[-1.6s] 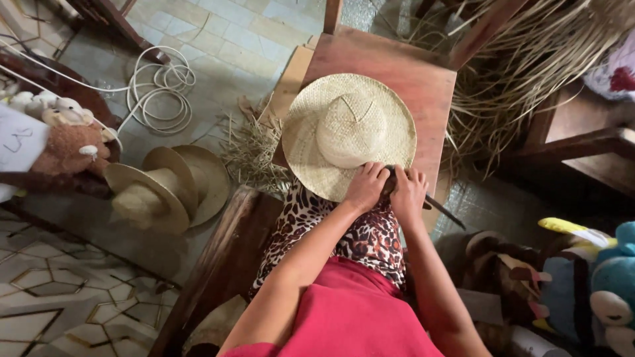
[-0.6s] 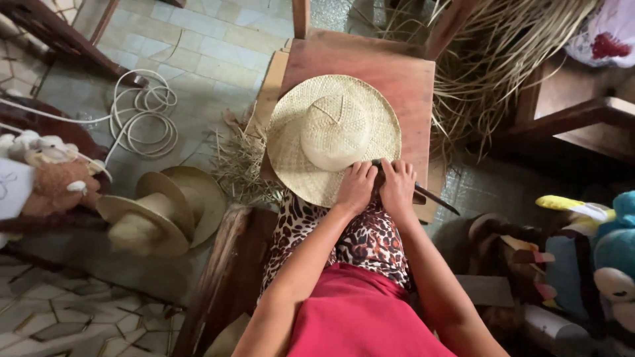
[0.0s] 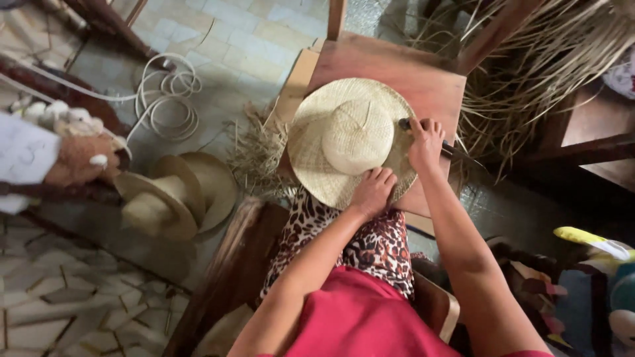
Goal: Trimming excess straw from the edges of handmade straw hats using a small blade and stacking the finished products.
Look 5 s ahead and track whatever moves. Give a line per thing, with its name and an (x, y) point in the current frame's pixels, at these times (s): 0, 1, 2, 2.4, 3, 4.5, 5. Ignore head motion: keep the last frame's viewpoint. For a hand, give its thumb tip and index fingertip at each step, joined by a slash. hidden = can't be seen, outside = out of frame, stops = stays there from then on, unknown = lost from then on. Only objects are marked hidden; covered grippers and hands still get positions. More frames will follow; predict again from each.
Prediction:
small knife with black handle: (443, 147) (440, 144) (440, 149) (433, 177) (438, 170) (444, 159) (449, 191)
left hand: (392, 187)/(393, 185) (393, 188)/(394, 185) (388, 191)/(389, 187) (380, 192)/(381, 189) (386, 191)/(388, 187) (380, 196)/(375, 197) (379, 203)/(383, 195)
right hand: (410, 133)/(410, 121) (402, 130)/(405, 120) (407, 137)/(404, 123) (400, 160)/(398, 148) (401, 158)/(401, 144) (443, 178)/(452, 156) (420, 170)/(425, 152)

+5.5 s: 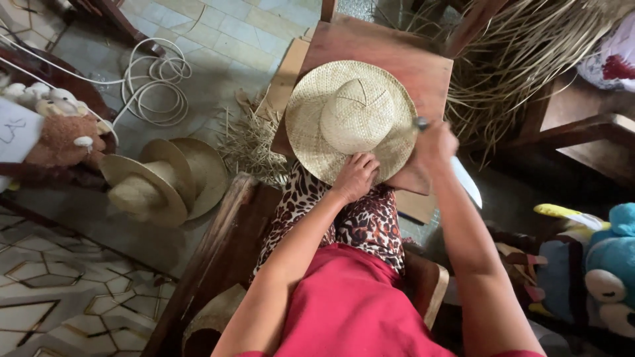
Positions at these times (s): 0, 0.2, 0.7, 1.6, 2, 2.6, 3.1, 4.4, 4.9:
small knife with black handle: (452, 163) (492, 147) (441, 172) (426, 171) (430, 146) (431, 154) (423, 163) (418, 176) (428, 133)
left hand: (377, 172)/(377, 167) (376, 174)/(379, 168) (389, 167)/(395, 157) (381, 167)/(385, 162) (382, 170)/(386, 161) (381, 174)/(384, 166) (373, 172)/(372, 168) (377, 168)/(381, 162) (379, 170)/(383, 167)
right hand: (431, 133)/(435, 135) (471, 143)/(497, 153) (413, 160)/(410, 148) (396, 160)/(393, 147) (402, 136)/(399, 124) (398, 144)/(399, 128) (392, 154)/(394, 134) (389, 162)/(386, 148) (395, 122)/(395, 111)

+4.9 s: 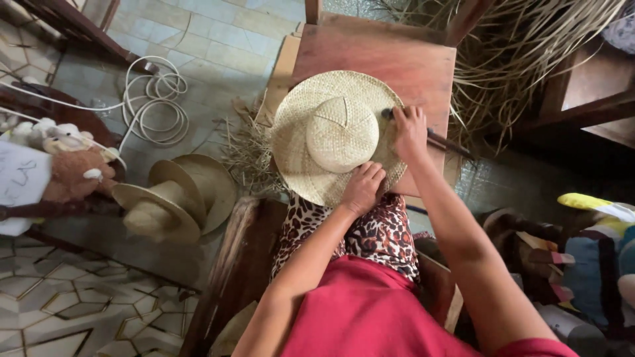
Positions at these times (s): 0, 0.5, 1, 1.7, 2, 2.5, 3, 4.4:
small knife with black handle: (430, 135) (429, 182) (433, 129) (431, 174) (430, 128) (426, 188) (434, 141) hidden
right hand: (394, 126)/(393, 114) (398, 179)/(392, 160) (392, 117)/(395, 104) (396, 164)/(394, 150) (393, 118)/(393, 107) (396, 179)/(389, 161) (395, 128)/(396, 116) (391, 139)/(394, 128)

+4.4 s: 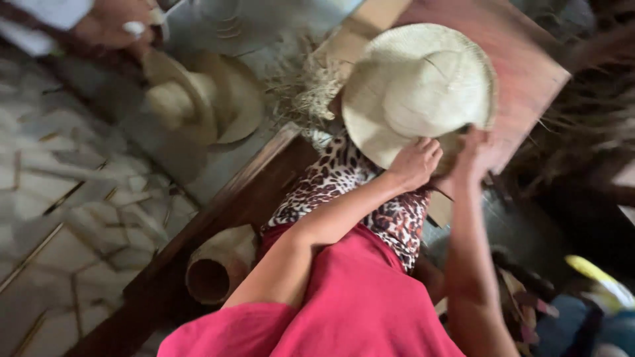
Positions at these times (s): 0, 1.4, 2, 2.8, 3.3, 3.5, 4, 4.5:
small knife with black handle: hidden (481, 192) (506, 83) hidden hidden hidden (436, 212) (459, 201)
woven straw hat: (421, 97) (429, 100) (430, 96) (425, 86) (425, 86) (425, 86) (433, 92) (445, 94)
woven straw hat: (179, 99) (179, 99) (179, 99) (174, 82) (185, 94) (184, 92) (129, 73) outside
woven straw hat: (208, 94) (208, 94) (208, 94) (208, 94) (212, 83) (207, 85) (168, 82) (158, 33)
left hand: (430, 164)/(435, 158) (430, 169)/(441, 161) (431, 166)/(432, 162) (214, 97)/(205, 87) (239, 97)/(227, 88) (223, 84)/(218, 87) (150, 80)/(144, 78) (96, 19)/(81, 11)
right hand: (458, 133)/(468, 125) (456, 166)/(458, 150) (510, 82)/(517, 88) unknown

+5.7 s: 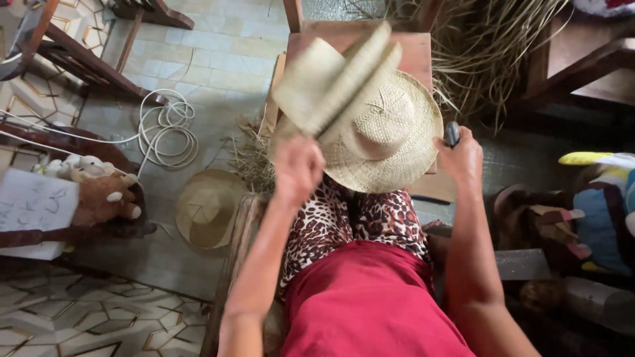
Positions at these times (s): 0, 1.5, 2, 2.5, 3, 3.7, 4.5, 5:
small knife with black handle: (452, 136) (425, 136) (410, 124) (391, 201) (428, 140) (413, 166) (450, 149) (443, 118)
woven straw hat: (382, 131) hidden hidden hidden (345, 105) (183, 106) (381, 108) (372, 114)
woven straw hat: (322, 84) (343, 120) (323, 130) (331, 137) (363, 83) (356, 120) hidden hidden
left hand: (322, 149)/(323, 145) (293, 142)/(274, 119) (306, 113)/(317, 92) (321, 183)/(315, 171) (303, 126)/(311, 124) (132, 151)/(143, 142) (330, 147)/(323, 142) (378, 141)/(339, 95)
right hand: (436, 140)/(455, 132) (409, 133)/(415, 135) (384, 138)/(399, 100) (352, 204)/(348, 186) (408, 131)/(421, 126) (377, 176)/(359, 168) (438, 137)/(443, 132) (420, 110)/(435, 97)

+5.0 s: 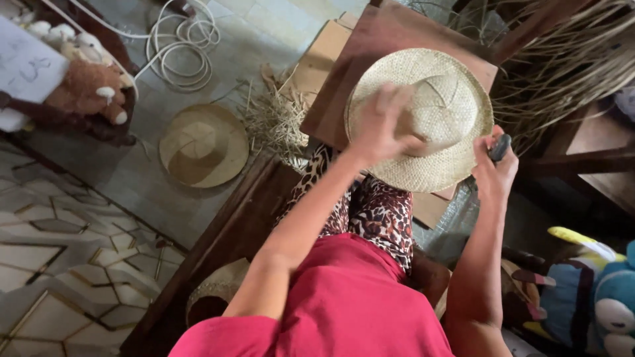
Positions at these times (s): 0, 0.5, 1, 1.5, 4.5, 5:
small knife with black handle: (498, 151) (487, 149) (479, 176) (502, 171) hidden hidden
woven straw hat: (422, 118) (415, 121) (425, 124) (406, 170) hidden hidden
woven straw hat: (203, 145) (203, 145) (203, 145) (203, 145) (410, 103) (429, 105)
left hand: (430, 148)/(418, 87) (399, 115)/(399, 100) (363, 116)/(347, 109) (368, 136)/(385, 112) (391, 180)/(400, 174) (432, 150)/(423, 152)
right hand: (482, 135)/(497, 128) (474, 135)/(475, 147) (464, 166)/(476, 163) (478, 161)/(489, 161) unknown

